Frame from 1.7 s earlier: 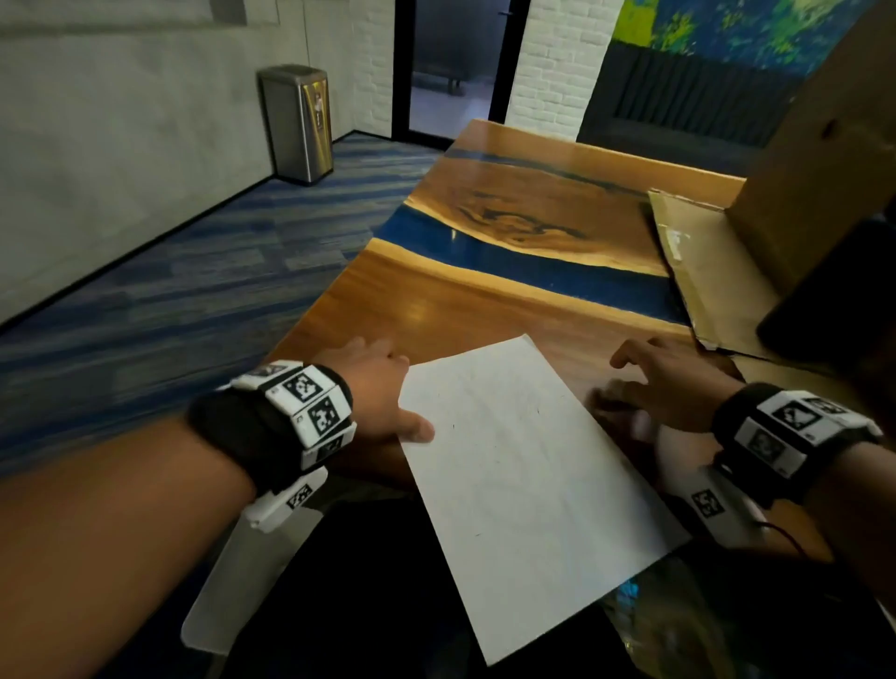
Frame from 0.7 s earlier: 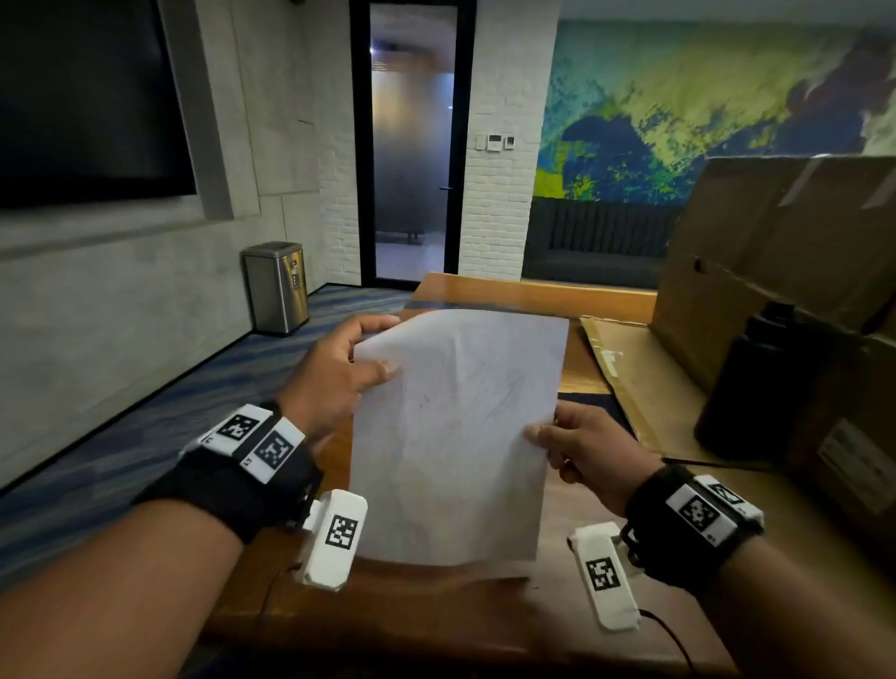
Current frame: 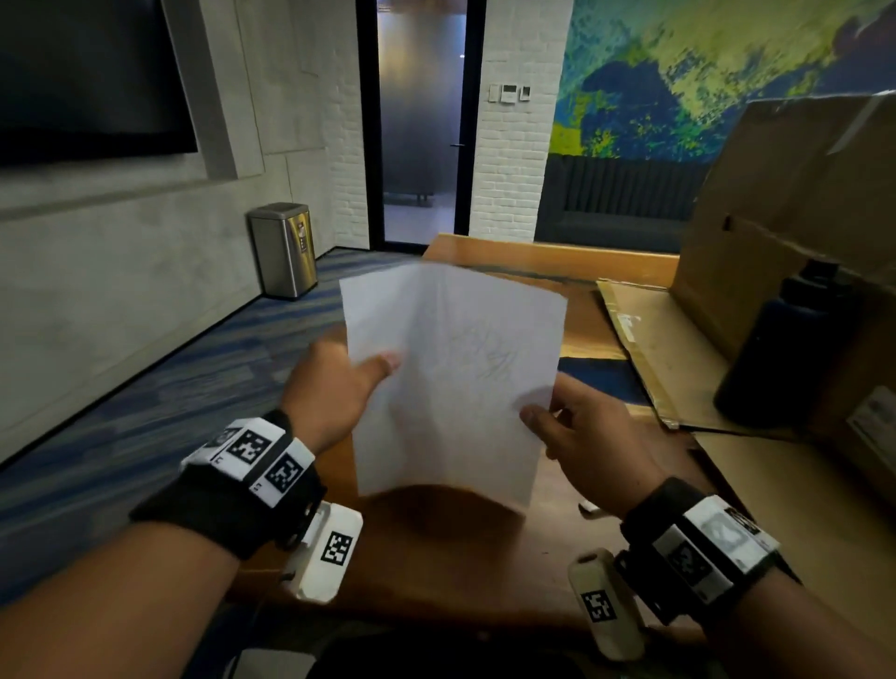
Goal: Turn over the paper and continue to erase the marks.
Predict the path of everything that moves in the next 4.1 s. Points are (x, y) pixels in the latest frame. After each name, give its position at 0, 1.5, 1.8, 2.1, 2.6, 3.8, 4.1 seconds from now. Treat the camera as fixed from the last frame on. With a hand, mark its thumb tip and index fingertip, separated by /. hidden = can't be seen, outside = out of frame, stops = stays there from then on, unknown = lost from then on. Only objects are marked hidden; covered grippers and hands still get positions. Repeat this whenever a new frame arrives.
white paper sheet: (451, 385) (475, 522) (464, 498) (470, 518) (466, 524) (476, 507) (477, 507)
small white eraser: (589, 507) (442, 512) (404, 537) (401, 533) (445, 491) (448, 569) (466, 585)
left hand: (396, 350)/(391, 336) (400, 574)/(415, 479) (399, 575)/(418, 479) (399, 576)/(414, 477) (399, 572)/(421, 475) (435, 598)/(452, 485) (436, 598)/(467, 494)
right hand: (526, 403)/(512, 392) (449, 505)/(450, 501) (417, 538)/(410, 523) (416, 532)/(405, 518) (455, 493)/(446, 483) (462, 570)/(442, 558) (481, 585)/(456, 577)

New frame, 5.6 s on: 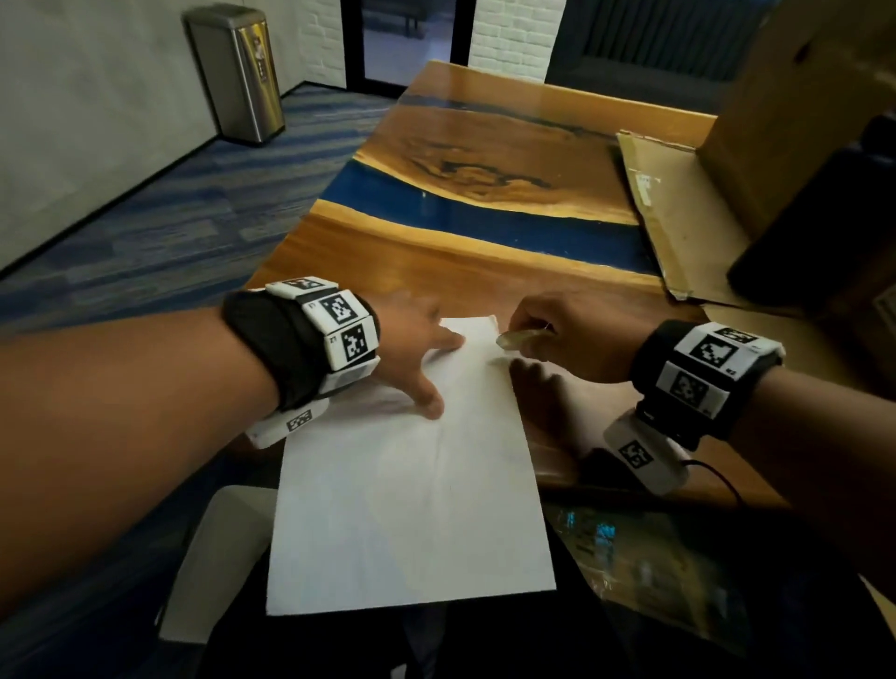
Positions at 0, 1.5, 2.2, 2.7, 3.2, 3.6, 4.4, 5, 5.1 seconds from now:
white paper sheet: (413, 455) (431, 474) (441, 467) (461, 468) (463, 473) (466, 470) (456, 468) stops
small white eraser: (514, 340) (479, 350) (453, 396) (466, 378) (467, 346) (467, 339) (452, 338) (440, 337) (444, 343)
left hand: (443, 413)/(460, 342) (444, 434)/(460, 338) (451, 430)/(459, 337) (431, 434)/(445, 328) (433, 437)/(447, 333) (430, 433)/(444, 326) (424, 426)/(426, 316) stops
right hand: (516, 342)/(513, 337) (482, 353)/(466, 341) (455, 393)/(437, 386) (470, 382)/(452, 372) (469, 351)/(455, 339) (463, 335)/(474, 344) (454, 319)/(449, 325) (437, 341)/(436, 335) (440, 351)/(439, 347)

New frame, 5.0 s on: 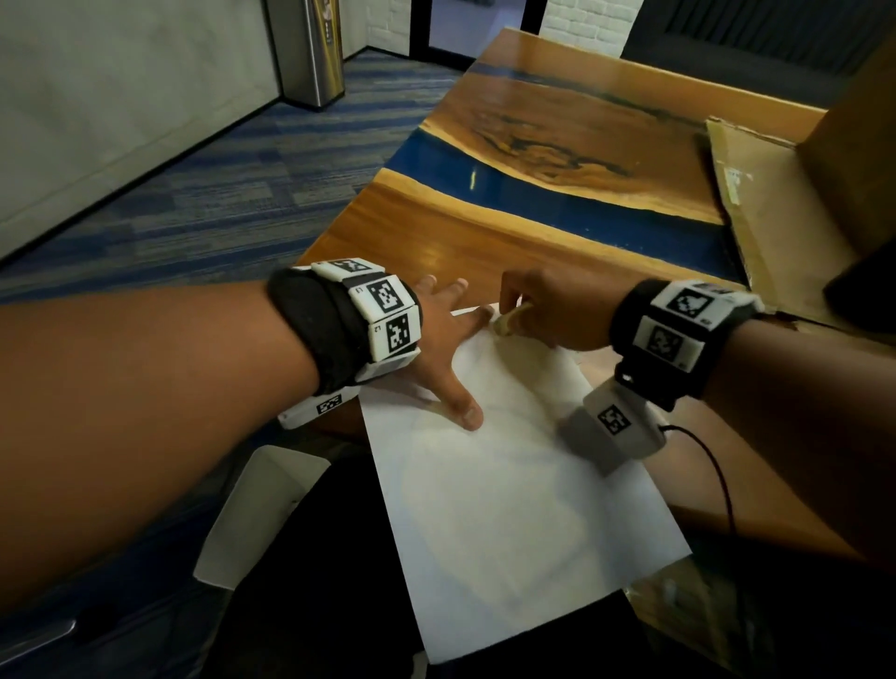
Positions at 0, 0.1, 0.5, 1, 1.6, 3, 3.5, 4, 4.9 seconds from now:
white paper sheet: (507, 466) (509, 469) (506, 465) (508, 466) (510, 464) (529, 444) stops
small white eraser: (504, 325) (508, 332) (502, 386) (509, 401) (509, 399) (484, 351) (482, 359) (470, 361) (492, 352)
left hand: (484, 420)/(490, 303) (482, 421)/(487, 303) (481, 420)/(489, 300) (483, 421)/(487, 301) (485, 420)/(485, 299) (448, 431)/(471, 315) stops
right hand: (501, 329)/(500, 322) (503, 340)/(501, 335) (496, 385)/(494, 382) (503, 402)/(501, 399) (512, 400)/(505, 394) (485, 353)/(488, 346) (480, 359)/(484, 353) (473, 358)/(475, 351) (491, 353)/(500, 347)

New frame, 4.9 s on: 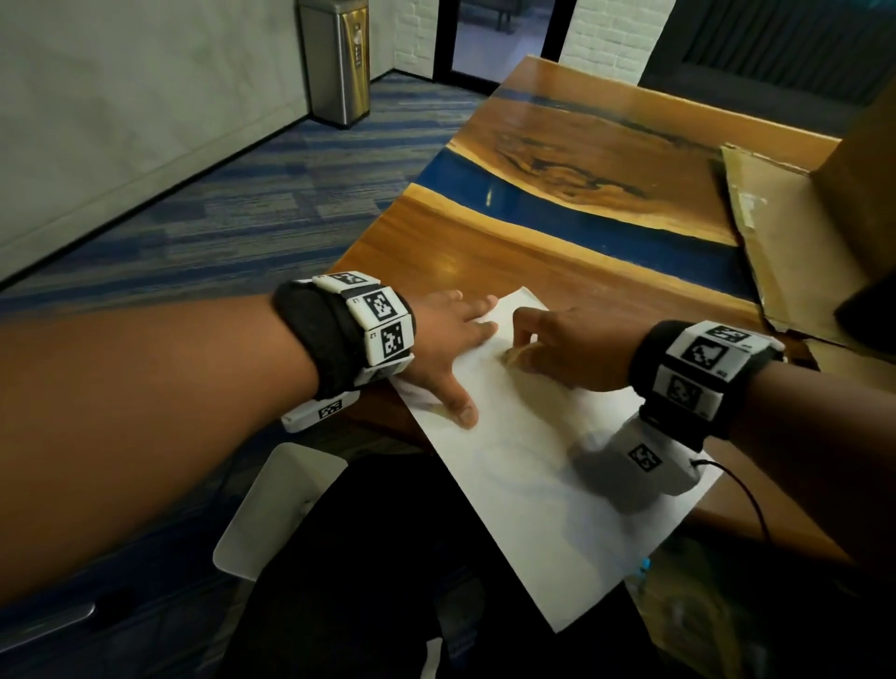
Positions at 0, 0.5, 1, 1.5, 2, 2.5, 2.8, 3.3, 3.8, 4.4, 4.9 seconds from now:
white paper sheet: (549, 441) (554, 434) (554, 430) (553, 425) (549, 423) (557, 431) (558, 436) (557, 432) (558, 432) (555, 439) (550, 449)
small white eraser: (514, 356) (510, 359) (504, 386) (499, 428) (517, 364) (532, 354) (507, 363) (501, 377) (522, 360) (507, 346) (506, 376)
left hand: (475, 423)/(492, 320) (468, 426)/(489, 321) (472, 420)/(490, 313) (473, 419)/(491, 312) (473, 418)/(492, 314) (469, 405)/(480, 306) (471, 409)/(484, 308) (468, 405)/(484, 305) (468, 401)/(491, 304) stops
right hand: (514, 356)/(522, 351) (506, 363)/(513, 359) (506, 389)/(504, 383) (504, 431)/(497, 422) (520, 367)/(526, 361) (535, 352)/(547, 353) (504, 363)/(510, 354) (507, 377)/(507, 367) (525, 368)/(519, 356) (502, 352)/(504, 337) (511, 379)/(511, 369)

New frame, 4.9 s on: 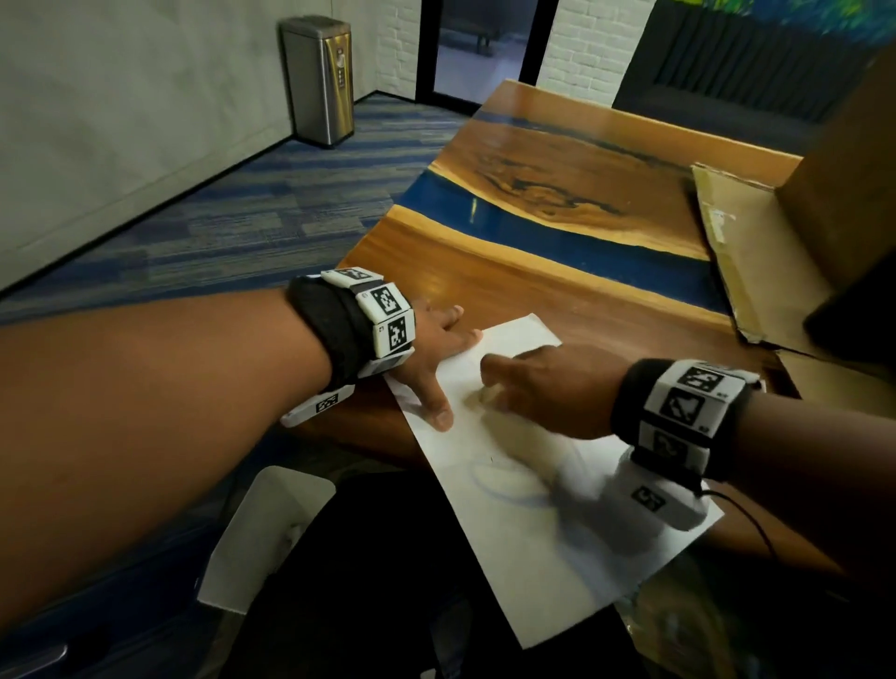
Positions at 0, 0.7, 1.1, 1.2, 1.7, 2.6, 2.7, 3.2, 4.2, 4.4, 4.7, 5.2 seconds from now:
white paper sheet: (535, 466) (512, 451) (512, 447) (513, 443) (511, 435) (509, 434) (509, 431) (507, 434) (509, 432) (507, 431) (508, 432) (507, 409)
small white eraser: (490, 395) (485, 412) (517, 388) (525, 384) (511, 405) (504, 412) (530, 371) (506, 392) (543, 381) (511, 426) (507, 413) (501, 418)
left hand: (447, 420)/(476, 325) (472, 445)/(485, 342) (469, 443)/(486, 338) (470, 442)/(486, 337) (471, 440)/(491, 336) (466, 442)/(509, 355) (466, 443)/(508, 353) (463, 443)/(502, 345) (465, 440)/(502, 341) (464, 442)/(502, 343) (465, 438)/(501, 340) (469, 441)/(489, 343)
right hand: (495, 398)/(494, 388) (490, 412)/(479, 391) (519, 391)/(512, 378) (527, 389)/(522, 375) (513, 410)/(506, 397) (506, 412)/(492, 393) (526, 374)/(526, 364) (509, 391)/(508, 377) (536, 384)/(538, 375) (510, 430)/(510, 417) (505, 418)/(504, 402) (498, 420)/(494, 404)

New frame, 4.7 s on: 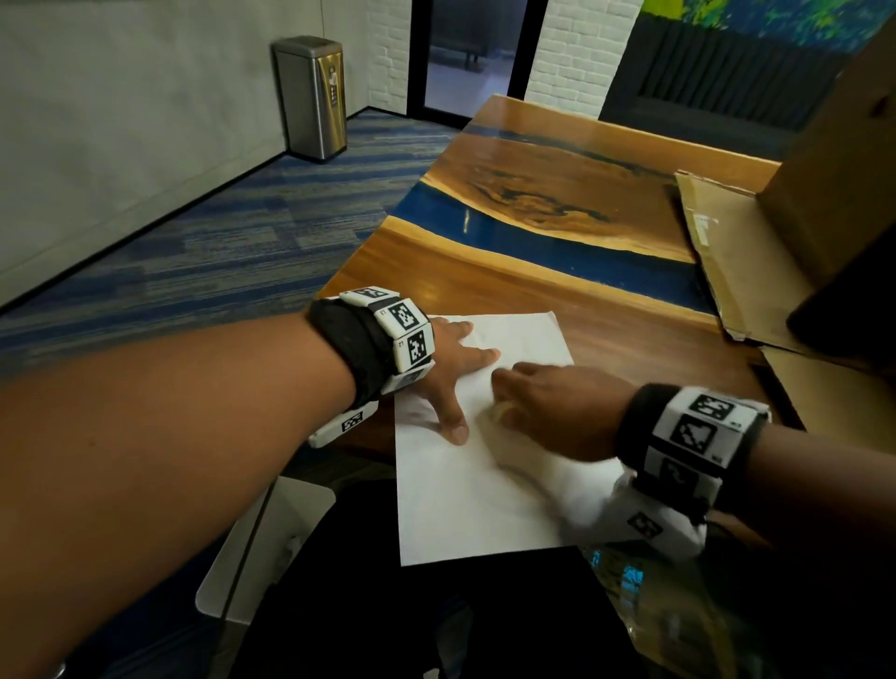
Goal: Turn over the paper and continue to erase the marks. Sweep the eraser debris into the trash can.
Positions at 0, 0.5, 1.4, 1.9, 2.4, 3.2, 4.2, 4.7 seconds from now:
white paper sheet: (504, 431) (502, 409) (507, 407) (509, 410) (503, 410) (477, 390) (538, 210) (555, 199)
small white eraser: (501, 410) (492, 412) (526, 393) (536, 407) (606, 379) (649, 398) stops
left hand: (463, 438)/(494, 343) (466, 441)/(483, 346) (477, 443)/(521, 360) (483, 444)/(527, 355) (475, 437)/(506, 362) (441, 321)/(433, 318) (412, 232)/(414, 248) (450, 222)/(445, 145)
right hand: (500, 417)/(499, 402) (494, 418)/(489, 404) (529, 400)/(518, 386) (537, 416)/(528, 404) (609, 371)/(621, 377) (548, 399)/(561, 365) (614, 300)/(596, 305) (588, 262)/(581, 262)

